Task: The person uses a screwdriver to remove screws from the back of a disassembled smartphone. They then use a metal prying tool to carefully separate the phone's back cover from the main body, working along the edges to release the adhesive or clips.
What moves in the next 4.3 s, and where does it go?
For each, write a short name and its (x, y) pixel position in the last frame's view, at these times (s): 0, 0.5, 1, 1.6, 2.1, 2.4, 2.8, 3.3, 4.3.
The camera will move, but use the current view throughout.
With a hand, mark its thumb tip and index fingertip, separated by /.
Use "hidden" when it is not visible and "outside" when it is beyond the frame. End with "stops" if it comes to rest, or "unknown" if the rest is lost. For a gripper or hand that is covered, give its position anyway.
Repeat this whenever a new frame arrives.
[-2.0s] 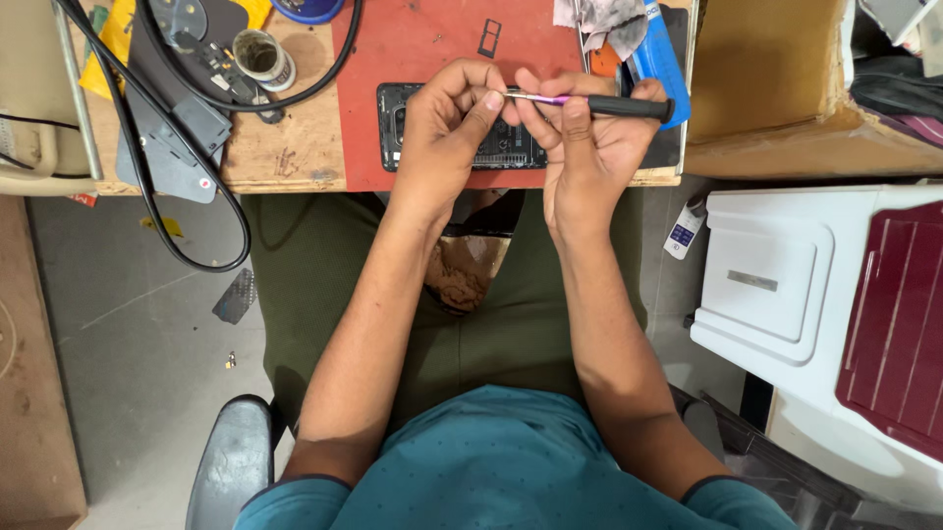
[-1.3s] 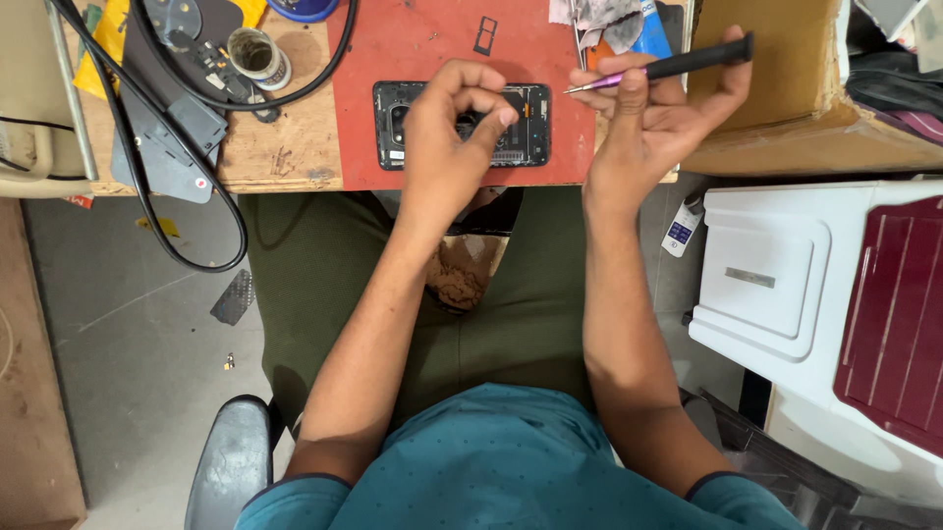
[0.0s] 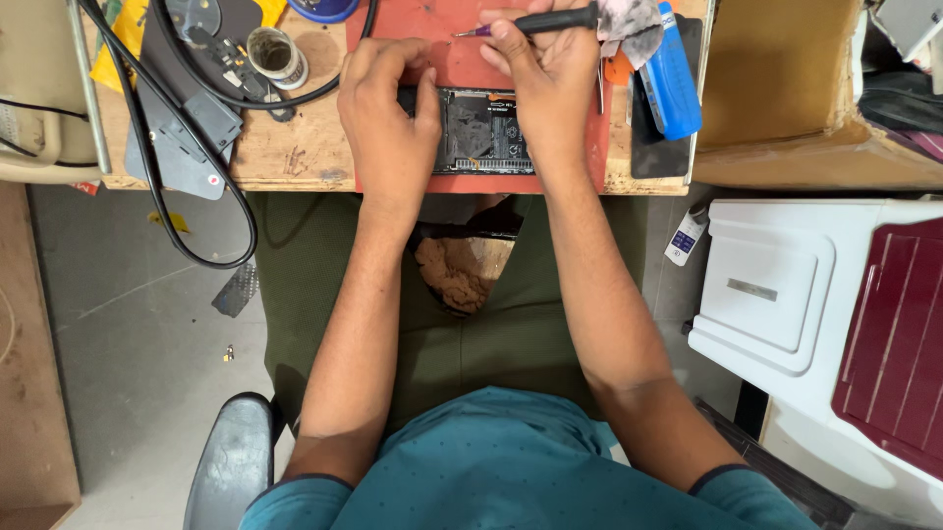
black and purple precision screwdriver: (530, 24) (544, 17) (476, 23) (479, 25) (534, 66) (579, 81) (610, 96) (587, 121) (599, 118)
left hand: (426, 73)/(424, 52) (431, 74)/(426, 48) (428, 72)/(428, 53) (429, 73)/(427, 46) (476, 80)/(472, 60) (520, 101)/(510, 91) (548, 117)/(543, 108) (535, 126)/(535, 112) (540, 122)/(537, 118)
right hand: (501, 20)/(509, 11) (515, 12)/(522, 13) (460, 27)/(463, 14) (458, 34)/(461, 11) (499, 70)/(496, 78) (540, 90)/(539, 98) (564, 107)/(569, 114) (560, 113)/(570, 115) (563, 109)/(570, 103)

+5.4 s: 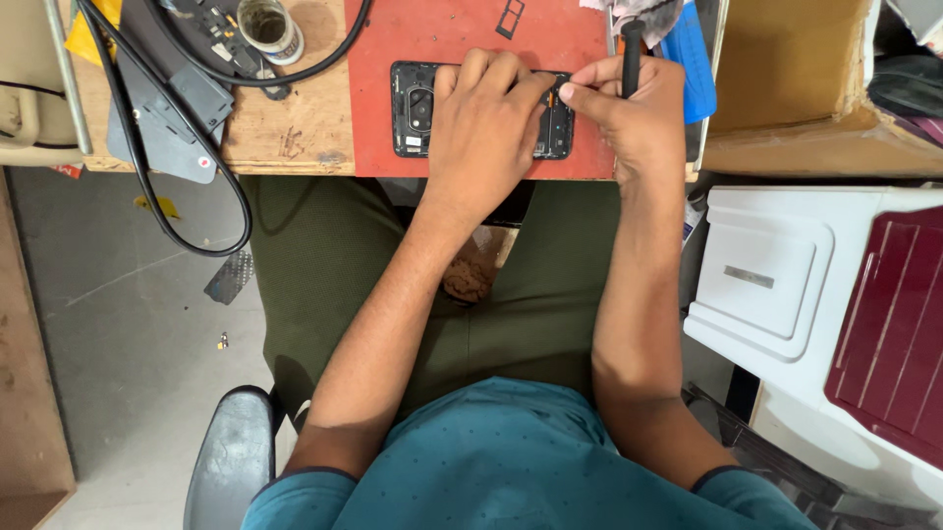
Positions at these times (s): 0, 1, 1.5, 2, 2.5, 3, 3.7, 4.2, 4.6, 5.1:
black and purple precision screwdriver: (631, 77) (661, 66) (696, 65) (676, 59) (646, 62) (635, 62) (588, 63) (593, 64) (598, 61) (602, 55)
right hand: (564, 92)/(578, 85) (621, 81)/(640, 73) (651, 56)/(716, 30) (622, 67)/(766, 21) (599, 60)/(745, 33) (586, 64)/(727, 28) (585, 71)/(605, 21) (577, 73)/(615, 30) (578, 55)/(617, 20) (575, 65)/(629, 16)

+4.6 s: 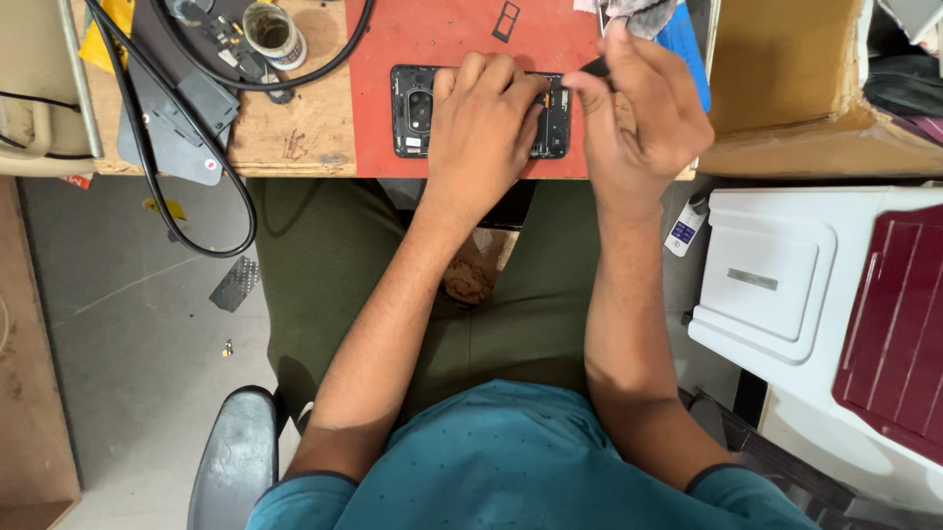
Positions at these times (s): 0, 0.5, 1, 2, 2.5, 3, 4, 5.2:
black and purple precision screwdriver: (595, 68) (600, 62) (580, 72) (607, 58) (612, 57) (603, 59) (583, 61) (638, 53)
left hand: (539, 108)/(543, 84) (541, 107)/(543, 83) (538, 109)/(541, 85) (538, 109)/(542, 82) (539, 109)/(543, 83) (539, 103)/(542, 79) (536, 107)/(541, 84) (477, 62)/(483, 39)
right hand: (575, 61)/(613, 28) (574, 72)/(625, 23) (582, 79)/(592, 35) (577, 62)/(624, 22) (580, 66)/(634, 19) (567, 79)/(631, 17) (580, 64)/(604, 19) (611, 62)/(674, 6)

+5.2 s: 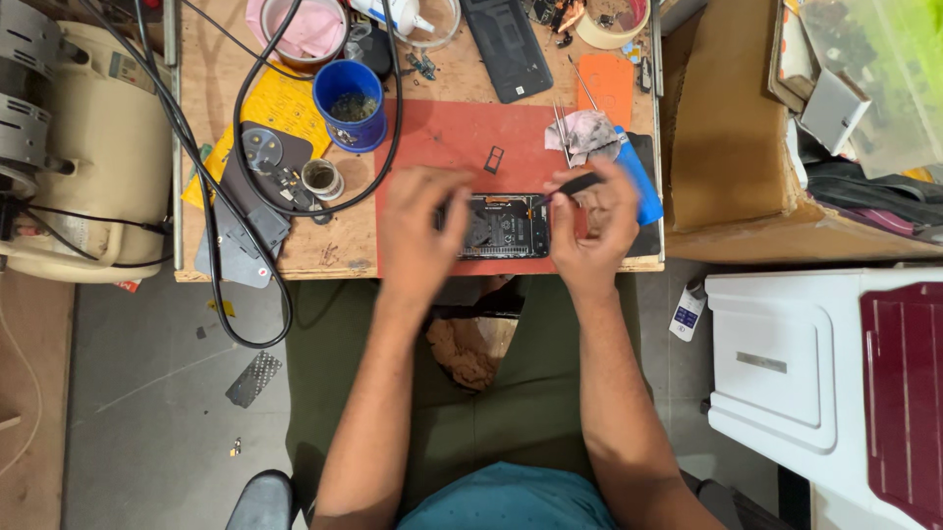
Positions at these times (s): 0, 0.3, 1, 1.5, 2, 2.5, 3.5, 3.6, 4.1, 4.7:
black and purple precision screwdriver: (576, 184) (499, 166) (480, 170) (516, 211) (547, 215) (556, 239) (570, 219) stops
left hand: (463, 194)/(465, 180) (399, 182)/(394, 173) (427, 188)/(427, 176) (478, 222)/(476, 213) (499, 228)/(498, 219) (505, 227)/(503, 222) stops
right hand: (559, 190)/(594, 156) (475, 165)/(479, 150) (448, 168)/(461, 177) (493, 212)/(491, 217) (518, 218)/(519, 223) (535, 240)/(545, 230) (531, 221)/(540, 215) stops

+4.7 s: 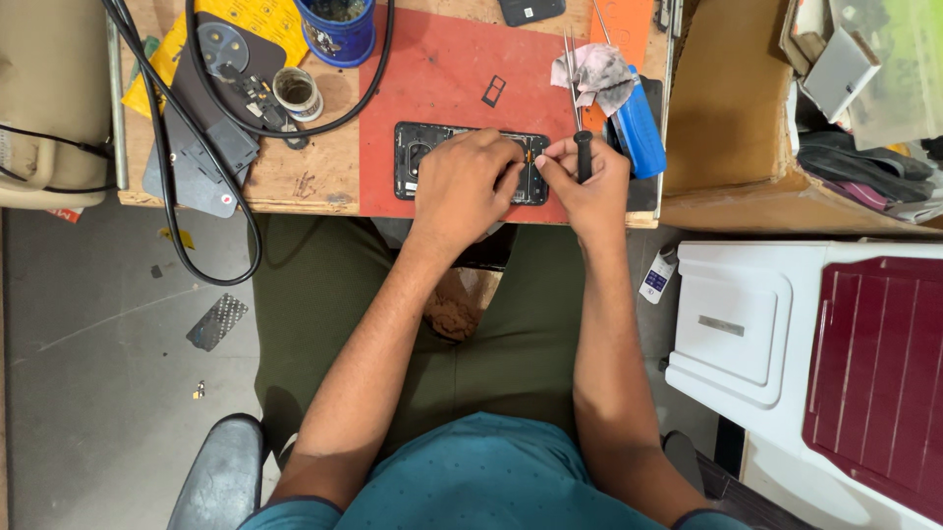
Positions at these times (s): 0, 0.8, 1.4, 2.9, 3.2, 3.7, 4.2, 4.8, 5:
black and purple precision screwdriver: (584, 162) (588, 154) (592, 155) (601, 138) (600, 144) (598, 145) (567, 143) stops
left hand: (516, 168)/(512, 162) (518, 168)/(514, 162) (520, 172)/(526, 162) (529, 197)/(529, 156) stops
right hand: (539, 160)/(551, 154) (536, 161)/(553, 153) (545, 154)/(552, 152) (568, 147)/(663, 120) (571, 152)/(662, 126) (566, 154)/(653, 126) (541, 155)/(590, 109) (553, 149)/(587, 113) (575, 141)/(593, 115)

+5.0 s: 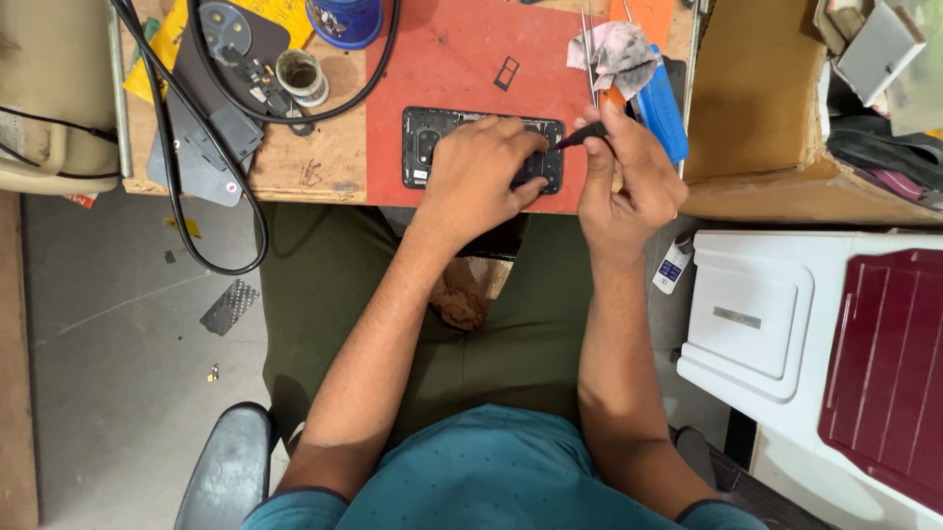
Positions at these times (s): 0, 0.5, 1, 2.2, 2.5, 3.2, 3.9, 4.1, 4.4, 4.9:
left hand: (539, 189)/(537, 148) (539, 191)/(537, 150) (539, 190)/(538, 151) (532, 148)/(531, 89) (446, 98)/(444, 86) (451, 109)/(444, 103) (452, 110)/(449, 101) stops
right hand: (587, 130)/(606, 102) (572, 140)/(601, 115) (563, 141)/(605, 114) (578, 137)/(609, 114) (579, 130)/(607, 113) (554, 140)/(587, 123) (576, 138)/(603, 125) (577, 129)/(607, 111) (576, 134)/(593, 116) (566, 130)/(606, 114)

